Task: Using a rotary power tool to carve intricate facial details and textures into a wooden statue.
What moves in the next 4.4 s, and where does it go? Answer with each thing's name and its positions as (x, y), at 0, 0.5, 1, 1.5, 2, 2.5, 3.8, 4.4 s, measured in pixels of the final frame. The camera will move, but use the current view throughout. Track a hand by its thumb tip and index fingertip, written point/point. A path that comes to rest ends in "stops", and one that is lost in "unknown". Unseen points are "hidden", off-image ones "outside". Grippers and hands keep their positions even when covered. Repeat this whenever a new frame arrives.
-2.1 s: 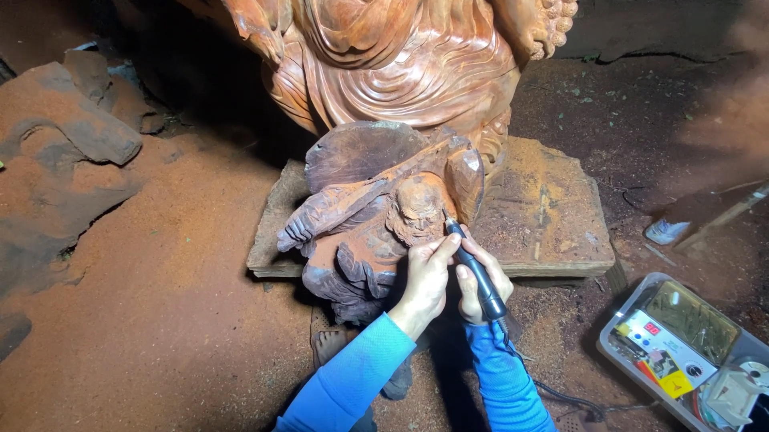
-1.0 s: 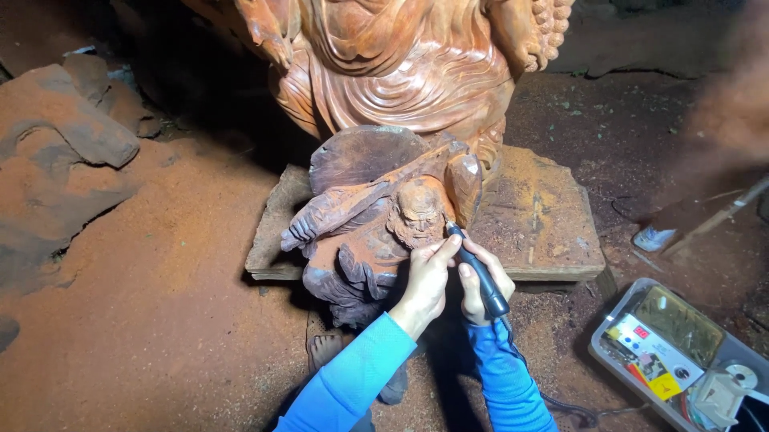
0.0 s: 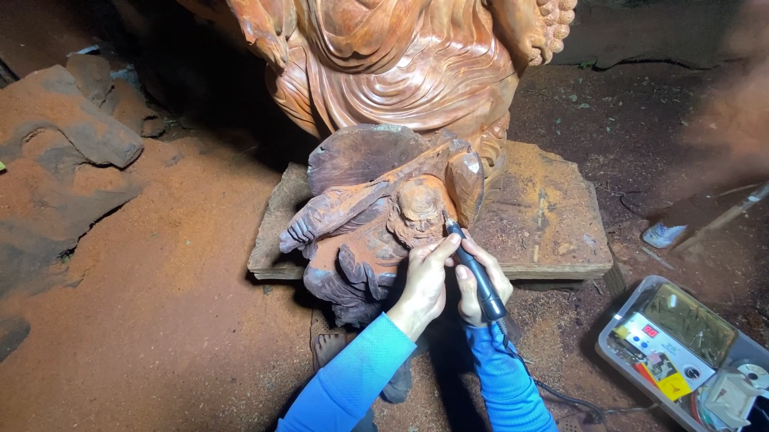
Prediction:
black corded rotary carving tool: (477, 276) (479, 278) (474, 343) (415, 346) (407, 303) (398, 284) (405, 284) (415, 285)
left hand: (461, 235)/(468, 239) (457, 240)/(463, 243) (443, 280)/(461, 276) (387, 272)/(409, 267) (393, 231)/(402, 239) (389, 218)/(383, 236) (399, 222)/(396, 237) (408, 227)/(431, 231)
right hand: (462, 264)/(466, 243) (463, 265)/(466, 244) (436, 329)/(446, 304) (382, 343)/(379, 311) (379, 288)/(379, 258) (382, 270)/(383, 243) (382, 268)/(385, 242) (392, 274)/(396, 243)

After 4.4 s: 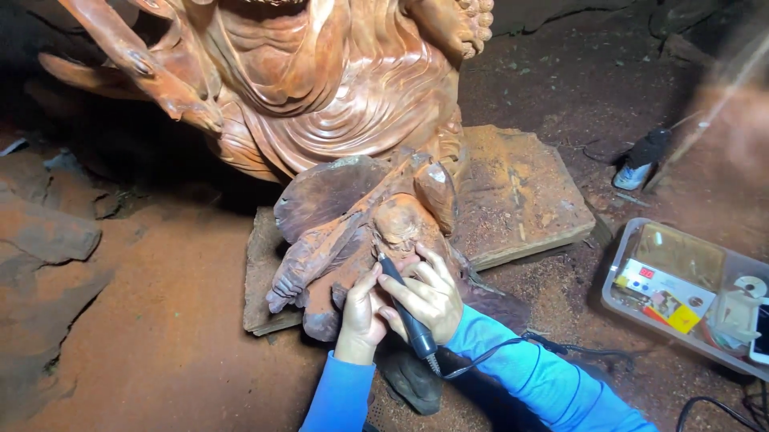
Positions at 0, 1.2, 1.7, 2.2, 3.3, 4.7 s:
black corded rotary carving tool: (407, 312) (394, 310) (389, 312) (387, 313) (393, 307) (401, 306)
left hand: (385, 254)/(409, 251) (368, 251)/(371, 272) (363, 251)/(363, 275) (365, 251)/(366, 275) (372, 249)/(382, 259) (380, 256)/(402, 257)
right hand: (381, 310)/(377, 277) (375, 298)/(369, 273) (372, 298)/(367, 273) (373, 298)/(367, 274) (371, 295)/(364, 272) (369, 292)/(365, 272)

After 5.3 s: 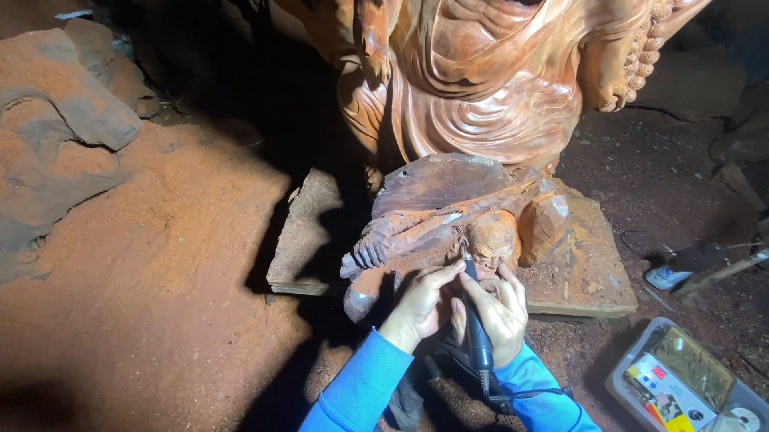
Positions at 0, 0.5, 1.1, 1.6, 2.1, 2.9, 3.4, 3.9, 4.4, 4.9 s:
black corded rotary carving tool: (476, 319) (478, 322) (478, 320) (482, 336) (480, 348) (484, 323) stops
left hand: (463, 264)/(480, 271) (465, 266)/(482, 272) (462, 265)/(485, 272) (462, 279)/(476, 283) (450, 288)/(470, 295) (482, 252)/(477, 273) (470, 253)/(467, 273) (471, 258)/(469, 275) (477, 254)/(474, 274) (477, 253)/(472, 276)
right hand: (459, 296)/(464, 274) (461, 300)/(465, 276) (460, 300)/(462, 277) (459, 317)/(465, 292) (471, 336)/(474, 302) (459, 294)/(463, 276) stops

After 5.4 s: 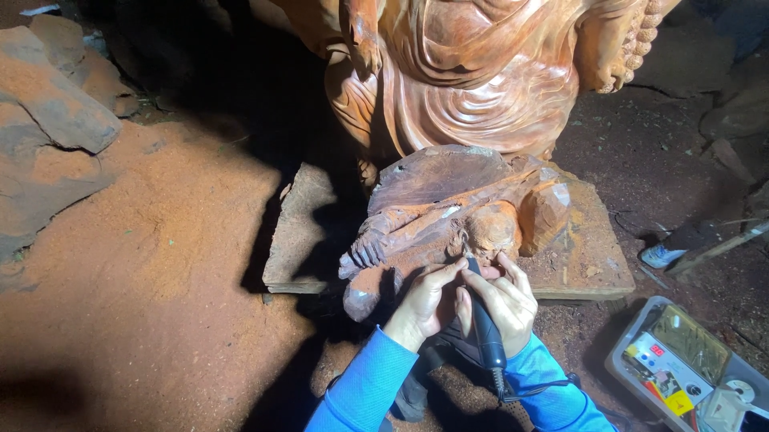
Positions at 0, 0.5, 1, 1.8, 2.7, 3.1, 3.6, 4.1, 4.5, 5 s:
left hand: (472, 253)/(473, 270) (463, 262)/(487, 268) (464, 260)/(487, 267) (468, 260)/(489, 266) (470, 265)/(491, 272) (469, 265)/(486, 268) (459, 257)/(478, 260) (462, 257)/(475, 255) (463, 259)/(478, 261) (464, 260)/(482, 263)

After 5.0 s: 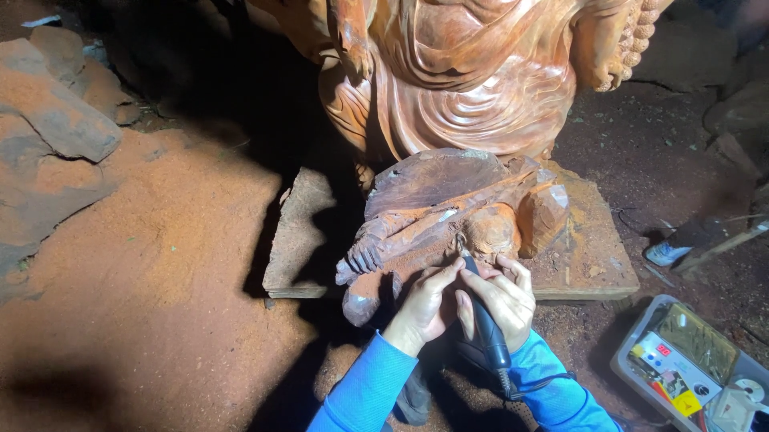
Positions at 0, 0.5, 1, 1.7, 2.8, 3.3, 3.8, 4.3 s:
black corded rotary carving tool: (485, 318) (487, 319) (487, 319) (488, 321) (486, 321) (560, 348) (561, 322) (565, 321)
left hand: (462, 261)/(480, 264) (464, 262)/(479, 262) (465, 262)/(481, 264) (466, 265)/(483, 268) (463, 265)/(479, 270) (524, 289)/(542, 292) (555, 266)/(564, 284) (563, 268)/(569, 283)
right hand: (460, 291)/(461, 274) (463, 291)/(464, 275) (463, 291)/(465, 277) (463, 293)/(465, 279) (461, 295)/(463, 279) (535, 333)/(537, 303) (534, 295)/(543, 273) (536, 294)/(539, 273)

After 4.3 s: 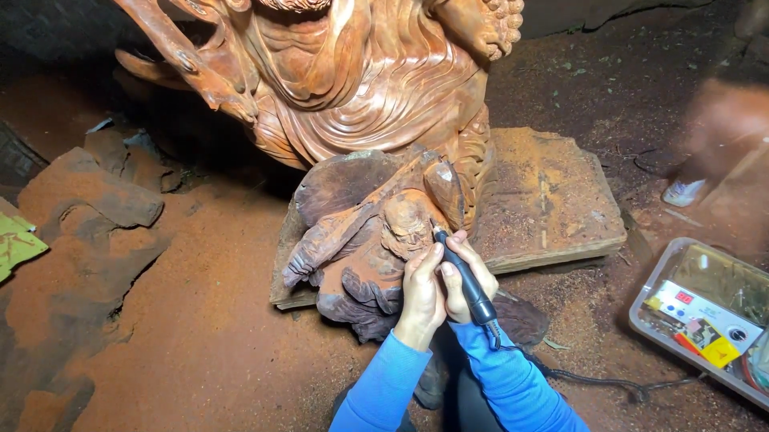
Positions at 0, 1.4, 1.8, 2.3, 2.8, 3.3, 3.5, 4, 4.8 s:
black corded rotary carving tool: (467, 281) (464, 282) (462, 282) (463, 282) (484, 280) (467, 278) stops
left hand: (446, 234)/(455, 246) (445, 239)/(454, 248) (445, 238)/(452, 250) (444, 238)/(450, 251) (459, 247)/(462, 256) (448, 239)/(453, 252) stops
right hand: (445, 262)/(450, 242) (445, 262)/(449, 244) (444, 261)/(449, 243) (444, 261)/(449, 244) (467, 259)/(464, 243) (449, 259)/(454, 239) stops

